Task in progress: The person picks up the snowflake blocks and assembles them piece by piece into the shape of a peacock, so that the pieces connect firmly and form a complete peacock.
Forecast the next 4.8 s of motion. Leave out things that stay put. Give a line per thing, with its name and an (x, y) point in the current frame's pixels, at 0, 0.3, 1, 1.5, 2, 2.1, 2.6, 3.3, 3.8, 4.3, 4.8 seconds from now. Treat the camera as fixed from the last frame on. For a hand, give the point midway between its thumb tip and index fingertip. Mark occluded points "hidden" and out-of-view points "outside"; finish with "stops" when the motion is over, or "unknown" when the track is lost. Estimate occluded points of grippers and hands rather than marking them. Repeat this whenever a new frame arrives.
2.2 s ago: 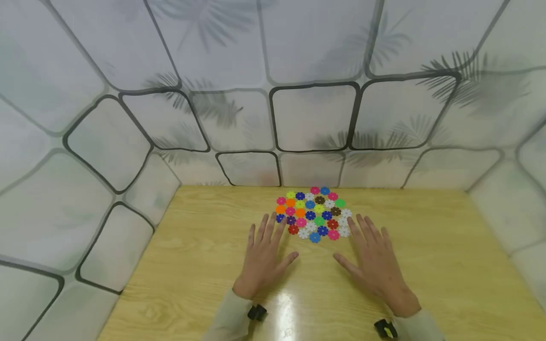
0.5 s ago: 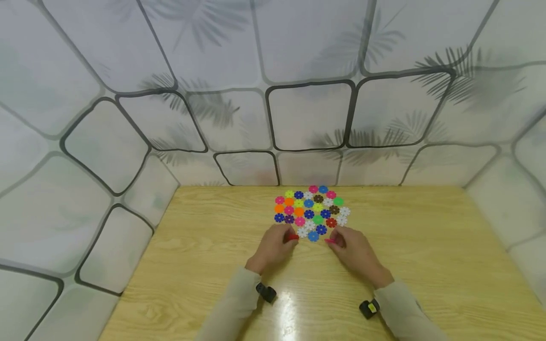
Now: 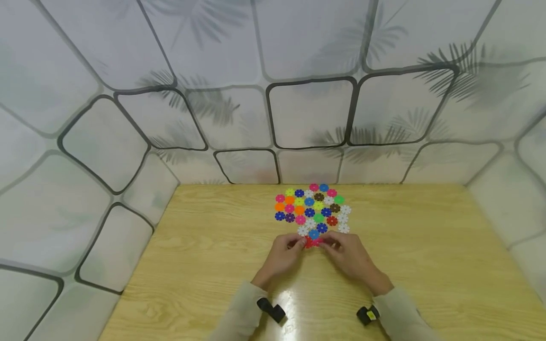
pink snowflake block: (317, 242) (317, 243) (310, 236) (305, 232) hidden hidden hidden (299, 230) stops
dark blue snowflake block: (322, 227) (322, 227) (322, 227) (322, 227) (322, 227) (322, 227) (322, 227) (322, 228) (322, 241) (311, 243) (311, 242)
right hand: (319, 244) (318, 245) (311, 236) (312, 242) (315, 241) (316, 240) (313, 244) (321, 230) (318, 242) (309, 243) (310, 244)

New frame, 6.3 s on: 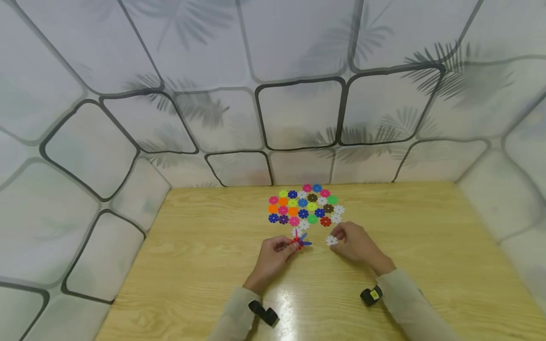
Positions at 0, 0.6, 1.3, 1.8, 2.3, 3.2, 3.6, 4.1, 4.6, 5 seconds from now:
light blue snowflake block: (303, 236) (301, 235) (301, 235) (296, 231) stops
dark blue snowflake block: (306, 243) (306, 242) (307, 240) (302, 234) stops
white snowflake block: (332, 241) (310, 248) (306, 247) (304, 241) (305, 238) stops
red snowflake block: (325, 222) (325, 222) (325, 222) (325, 222) (326, 225) (306, 243) stops
white snowflake block: (335, 218) (335, 218) (335, 218) (335, 218) (335, 218) (335, 218) (335, 218) (335, 218) (338, 224) (335, 244)
right hand: (330, 242) (313, 250) (308, 250) (317, 233) (324, 225) (306, 247) (306, 248) (323, 237) (334, 224) (333, 241)

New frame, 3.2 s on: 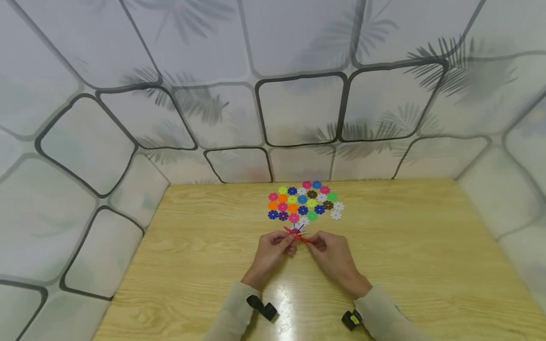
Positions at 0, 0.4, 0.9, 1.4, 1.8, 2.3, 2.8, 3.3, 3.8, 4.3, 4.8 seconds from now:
white snowflake block: (335, 214) (335, 214) (335, 214) (338, 221) (335, 241) (318, 242) stops
white snowflake block: (339, 206) (339, 206) (339, 206) (339, 206) (339, 206) (339, 206) (339, 206) (339, 206) (339, 206) (337, 208) (336, 217)
right hand: (306, 244) (306, 245) (323, 234) (334, 222) (333, 238) (320, 242) (319, 242) (319, 242) (316, 241) (325, 217) (334, 217)

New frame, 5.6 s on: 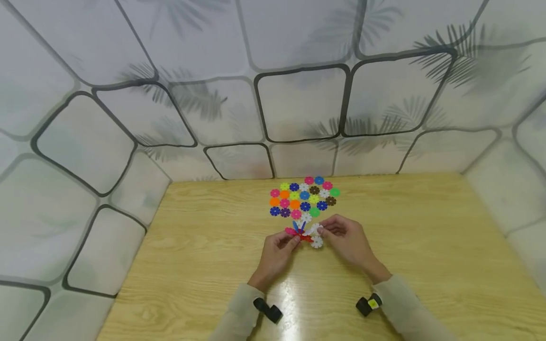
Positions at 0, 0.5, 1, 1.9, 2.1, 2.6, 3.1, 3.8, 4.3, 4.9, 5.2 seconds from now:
white snowflake block: (317, 242) (315, 241) (312, 241) (312, 251) (309, 251) (311, 249) (308, 249) (306, 249) stops
white snowflake block: (317, 229) (311, 228) (311, 227) (317, 240) (314, 241) (316, 237) (314, 237) stops
green snowflake block: (315, 212) (315, 212) (317, 215) (310, 226) (308, 226) (310, 222) (313, 217) (313, 223) (312, 224) (311, 225) (307, 226)
right hand: (319, 229) (315, 225) (315, 216) (311, 223) (310, 224) (311, 218) (316, 211) (313, 219) (312, 220) (311, 222) (307, 222)

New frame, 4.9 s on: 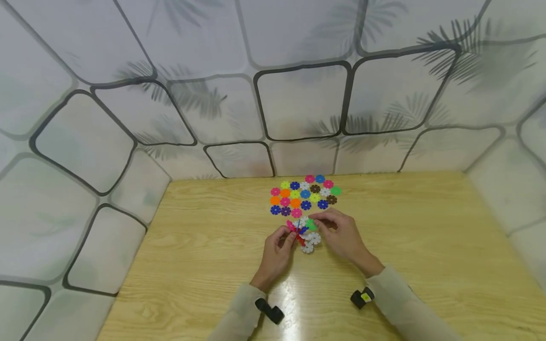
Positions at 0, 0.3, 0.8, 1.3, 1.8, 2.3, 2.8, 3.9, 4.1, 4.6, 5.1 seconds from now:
red snowflake block: (298, 234) (295, 234) (284, 229) (291, 232) (293, 233) (294, 235) (290, 237) (294, 237) (292, 238) stops
pink snowflake block: (291, 225) (288, 225) (280, 219) (288, 222) stops
light blue snowflake block: (299, 224) (295, 224) (287, 217) (296, 223) (299, 227) (301, 228) (296, 229) hidden hidden (295, 226) (297, 227)
dark blue snowflake block: (304, 229) (300, 229) (291, 222) (299, 229) (302, 233) (303, 236) (299, 236) (301, 236) (299, 236) stops
red snowflake block: (301, 241) (299, 241) (286, 235) (291, 239) (293, 242) (294, 243) (290, 243) (293, 244) (291, 243) stops
white snowflake block: (308, 246) (305, 246) (292, 243) (295, 248) (295, 251) (296, 252) (292, 252) (294, 251) (292, 252) stops
white snowflake block: (314, 238) (311, 237) (299, 232) (305, 241) (306, 247) (308, 249) (303, 250) (305, 248) (304, 249) (300, 247) (300, 248)
green snowflake block: (311, 224) (307, 225) (299, 219) (308, 228) (311, 234) (313, 236) (308, 237) (309, 240) (308, 240) (305, 234) (307, 236)
left hand: (296, 234) (294, 233) (283, 225) (289, 228) (292, 231) (294, 232) (291, 231) (293, 231) (291, 231) stops
right hand: (312, 222) (308, 221) (305, 221) (312, 222) (310, 217) (308, 219) (302, 222) (291, 226) (289, 227) (297, 209) (301, 228)

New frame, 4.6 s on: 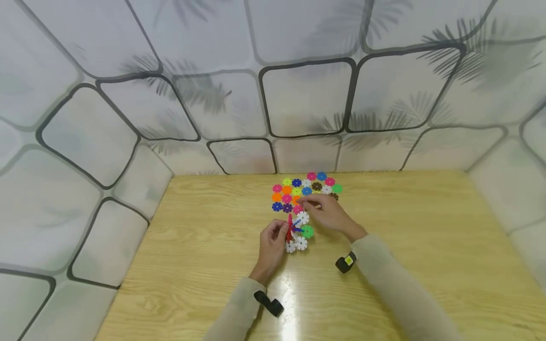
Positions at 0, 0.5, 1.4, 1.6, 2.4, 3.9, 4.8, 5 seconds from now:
light blue snowflake block: (297, 223) (298, 224) (305, 231) (304, 232) hidden hidden hidden hidden
white snowflake block: (301, 243) (301, 244) (303, 250) (302, 251) (297, 253) (297, 252) (297, 254) (298, 248)
green snowflake block: (307, 231) (309, 233) (313, 242) (312, 242) (308, 245) (307, 245) (307, 246) (307, 239)
white snowflake block: (303, 218) (304, 219) (312, 228) (311, 229) (308, 231) (307, 231) (306, 232) (304, 224)
right hand: (299, 206) (303, 225) (300, 212) (299, 214) (298, 216) (297, 215) (296, 214) (301, 209)

